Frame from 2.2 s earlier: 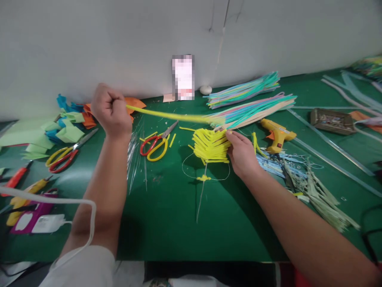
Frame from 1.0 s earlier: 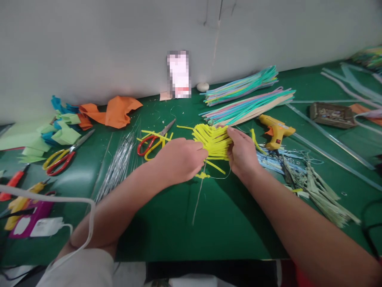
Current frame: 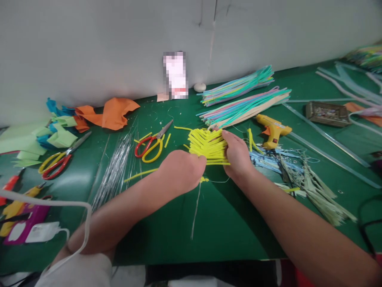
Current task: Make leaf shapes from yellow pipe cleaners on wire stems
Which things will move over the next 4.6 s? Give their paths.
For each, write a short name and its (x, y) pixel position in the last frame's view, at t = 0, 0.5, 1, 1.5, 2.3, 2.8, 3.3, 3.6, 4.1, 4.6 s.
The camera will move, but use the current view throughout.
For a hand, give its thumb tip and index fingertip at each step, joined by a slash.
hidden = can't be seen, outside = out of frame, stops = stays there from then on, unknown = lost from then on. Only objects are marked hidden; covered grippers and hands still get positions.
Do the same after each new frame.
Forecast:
yellow pipe cleaner leaf on wire stem: (208, 147) (211, 143) (223, 136) (214, 136) (202, 130) (199, 130) (202, 135) (201, 137) stops
long yellow pipe cleaner: (177, 166) (178, 158) (177, 139) (175, 137) (171, 138) (176, 141) (180, 143) (184, 144) (186, 144) (187, 146)
left hand: (196, 169)/(193, 172) (177, 134)/(168, 140) (193, 158)/(184, 160) (197, 140)/(198, 136) (188, 136)/(187, 133) (191, 141)/(185, 127) (193, 140)/(192, 131) (193, 143)/(193, 135) (195, 145)/(194, 137) (198, 146)/(196, 136)
right hand: (222, 131)/(218, 131) (228, 127)/(220, 129) (246, 124)/(237, 122) (234, 124)/(228, 125) (209, 150)/(209, 153) (211, 148)/(212, 148) (210, 150)/(211, 151) (210, 155)/(205, 152) (206, 155)/(203, 159) (205, 155)/(203, 153)

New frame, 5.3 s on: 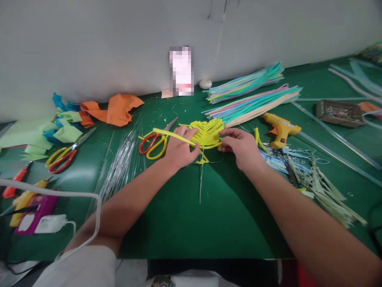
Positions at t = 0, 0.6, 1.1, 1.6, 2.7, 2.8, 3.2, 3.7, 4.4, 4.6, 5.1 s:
yellow pipe cleaner leaf on wire stem: (207, 136) (207, 135) (206, 133) (206, 132) (211, 128) (212, 126) (211, 126) (212, 126) (208, 133) (208, 134) (197, 161)
long yellow pipe cleaner: (195, 145) (193, 147) (203, 142) (210, 143) (211, 142) (211, 140) (218, 139) (210, 141) (202, 144) (203, 145) (201, 162)
left hand: (198, 144)/(199, 132) (200, 148)/(205, 150) (202, 148)/(204, 143) (203, 153)/(208, 142) (217, 143)/(223, 138) (214, 141)/(224, 137) (213, 141)/(220, 136) (219, 141)/(222, 139) (199, 130)/(204, 134) (197, 133)/(202, 136) (199, 150)/(206, 148)
right hand: (221, 141)/(219, 134) (217, 139)/(214, 140) (218, 140)/(210, 140) (217, 142)/(209, 140) (214, 145)/(206, 148) (215, 144)/(207, 147) (217, 143)/(210, 137) (216, 146)/(221, 132) (203, 153)/(206, 151) (202, 157)/(202, 153) (203, 176)/(197, 176)

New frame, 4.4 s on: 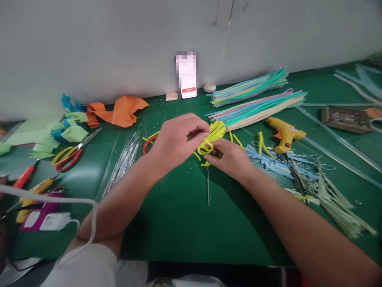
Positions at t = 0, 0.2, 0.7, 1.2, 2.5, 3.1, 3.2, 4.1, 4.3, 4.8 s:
yellow pipe cleaner leaf on wire stem: (213, 136) (213, 136) (200, 163) (196, 154) (199, 151) (200, 151) (200, 151) (202, 153) (206, 153) (208, 153)
long yellow pipe cleaner: (206, 147) (208, 148) (205, 165) (197, 156) (198, 162) (201, 154) (202, 153) (204, 154) (204, 158) (205, 158)
left hand: (204, 133)/(209, 137) (203, 136)/(208, 139) (204, 153)/(211, 151) (187, 135)/(194, 132) (204, 135)/(200, 133) (193, 155)/(198, 147) (200, 151)/(207, 137) (203, 141)/(204, 144) (200, 143)/(204, 145) (200, 146)/(203, 145)
right hand: (207, 156)/(209, 154) (206, 160)/(206, 155) (207, 179)/(201, 179) (205, 176)/(200, 174) (201, 164)/(202, 172) stops

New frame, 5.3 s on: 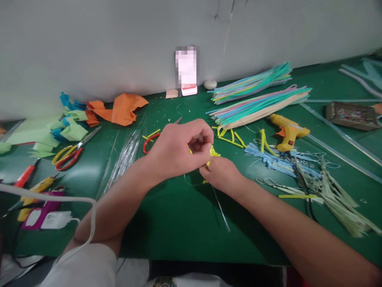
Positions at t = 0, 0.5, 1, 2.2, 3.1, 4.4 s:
yellow pipe cleaner leaf on wire stem: (210, 154) (201, 149) (203, 144) (208, 140) (206, 136) (205, 135)
long yellow pipe cleaner: (208, 162) (203, 150) (198, 139) (208, 155) (209, 146) (210, 147)
left hand: (204, 147)/(207, 148) (194, 136)/(198, 134) (200, 132)/(197, 134) (202, 152)/(202, 151) (202, 140)/(201, 140) (194, 149)/(201, 149)
right hand: (203, 165)/(203, 171) (208, 165)/(201, 163) (208, 156)/(207, 153) (215, 155)/(211, 153) (219, 146)/(215, 144) (217, 147)/(216, 144)

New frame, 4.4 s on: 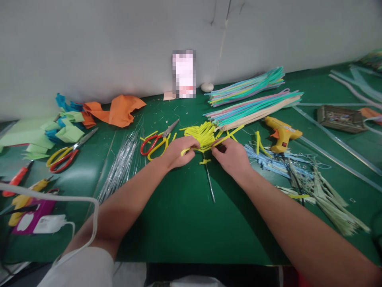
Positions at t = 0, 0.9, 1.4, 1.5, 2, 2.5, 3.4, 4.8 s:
yellow pipe cleaner leaf on wire stem: (202, 136) (201, 136) (202, 135) (202, 135) (201, 133) (205, 122) (220, 120) (212, 126)
long yellow pipe cleaner: (207, 149) (205, 147) (206, 146) (206, 146) (198, 138) (185, 125) (196, 130) (186, 128)
left hand: (191, 151)/(198, 150) (202, 150)/(199, 151) (206, 150)/(202, 150) (204, 148)/(202, 150) (199, 142)/(198, 142) (190, 132)/(190, 141) (198, 136)/(197, 138) (193, 133)/(196, 130)
right hand: (214, 148)/(213, 146) (213, 145)/(211, 144) (213, 146)/(211, 145) (213, 146)/(211, 145) (233, 134)/(228, 130) (209, 143)/(204, 148) (219, 135)/(217, 138) (215, 138)/(218, 143)

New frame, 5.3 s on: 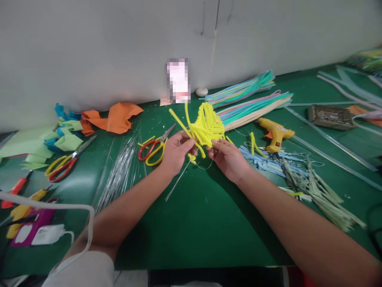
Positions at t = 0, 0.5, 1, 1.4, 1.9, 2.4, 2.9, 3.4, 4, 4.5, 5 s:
long yellow pipe cleaner: (192, 138) (190, 145) (179, 141) (177, 137) (191, 145) (183, 145) (185, 143) (164, 124) (173, 136) (178, 141) (181, 143)
left hand: (195, 139)/(194, 141) (200, 147)/(198, 144) (183, 129)/(187, 132) (159, 131)/(155, 125) (214, 152)/(210, 152) (177, 135)/(178, 132) (211, 157)/(207, 158) (145, 106)/(142, 107) (166, 116)/(168, 121) (173, 129)/(179, 130) (180, 131)/(184, 132)
right hand: (211, 141)/(212, 144) (211, 140)/(213, 143) (214, 142)/(213, 141) (217, 143)/(215, 141) (209, 144)/(212, 144) (215, 140)/(217, 141) (213, 141)/(217, 145) (215, 140)/(218, 144) (217, 138)/(222, 144) (218, 138)/(222, 142) (217, 138)/(220, 140)

